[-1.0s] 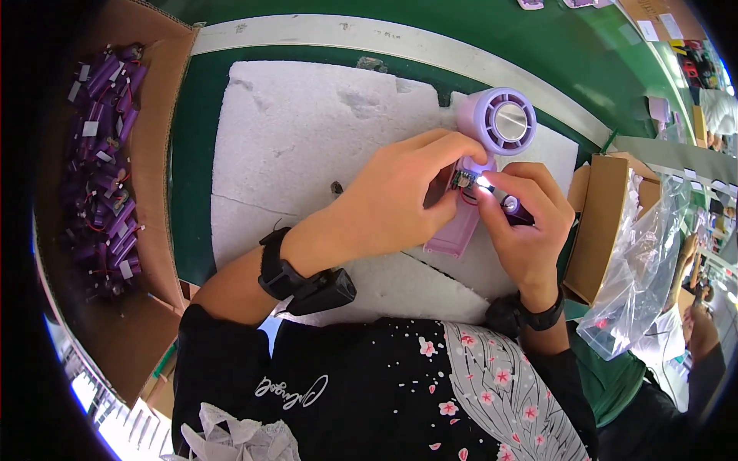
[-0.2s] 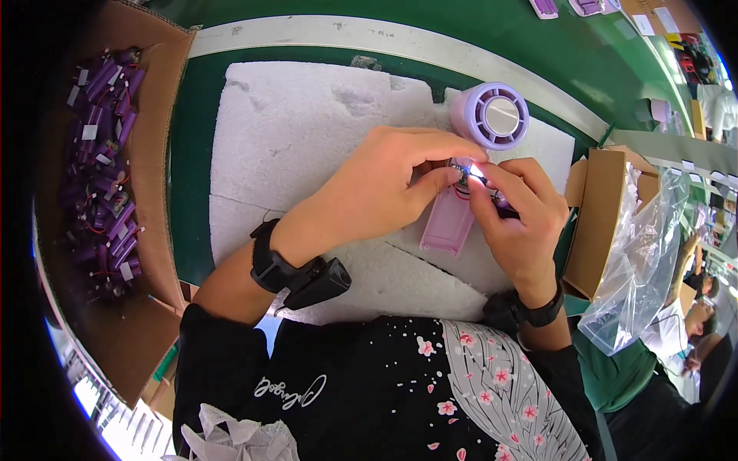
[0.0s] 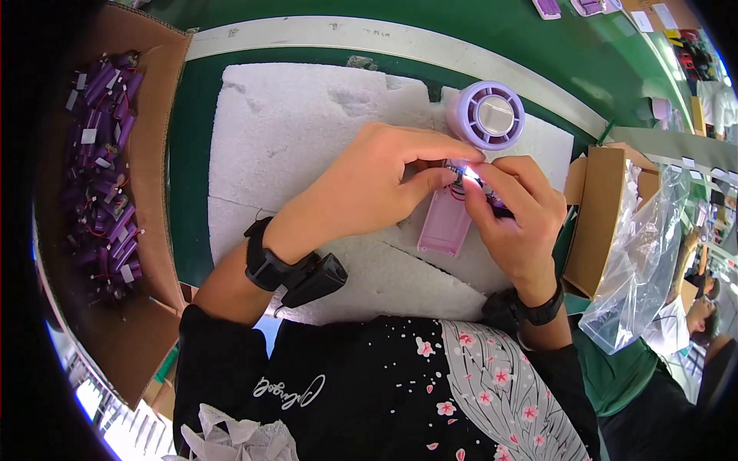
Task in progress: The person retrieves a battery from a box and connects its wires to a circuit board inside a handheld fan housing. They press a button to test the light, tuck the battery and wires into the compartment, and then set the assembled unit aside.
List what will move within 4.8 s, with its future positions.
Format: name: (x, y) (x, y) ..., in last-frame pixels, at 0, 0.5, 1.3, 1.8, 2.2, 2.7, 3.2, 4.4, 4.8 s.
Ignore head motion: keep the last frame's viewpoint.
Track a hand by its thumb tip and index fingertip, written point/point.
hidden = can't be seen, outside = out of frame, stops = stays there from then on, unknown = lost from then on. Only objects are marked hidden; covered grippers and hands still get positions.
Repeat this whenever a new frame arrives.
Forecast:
lavender handheld fan housing: (469, 153) (472, 155) (458, 138) (461, 137) (461, 135) (458, 138) stops
purple battery pack with wires: (499, 205) (505, 235) (483, 249) (479, 250) (478, 249) (478, 249) (495, 246) (448, 220) (447, 218)
left hand: (442, 172)/(471, 157) (433, 188)/(474, 180) (442, 170)/(467, 153) (445, 168)/(459, 153) (444, 168)/(466, 151) (434, 168)/(468, 159) (428, 174)/(473, 157) (432, 175)/(467, 158) (438, 176)/(470, 156)
right hand: (470, 182)/(479, 173) (488, 255)/(490, 195) (494, 312)/(452, 215) (491, 315)/(448, 217) (490, 314)/(448, 215) (488, 313)/(448, 212) (500, 309)/(466, 200) (441, 259)/(456, 206) (450, 255)/(457, 213)

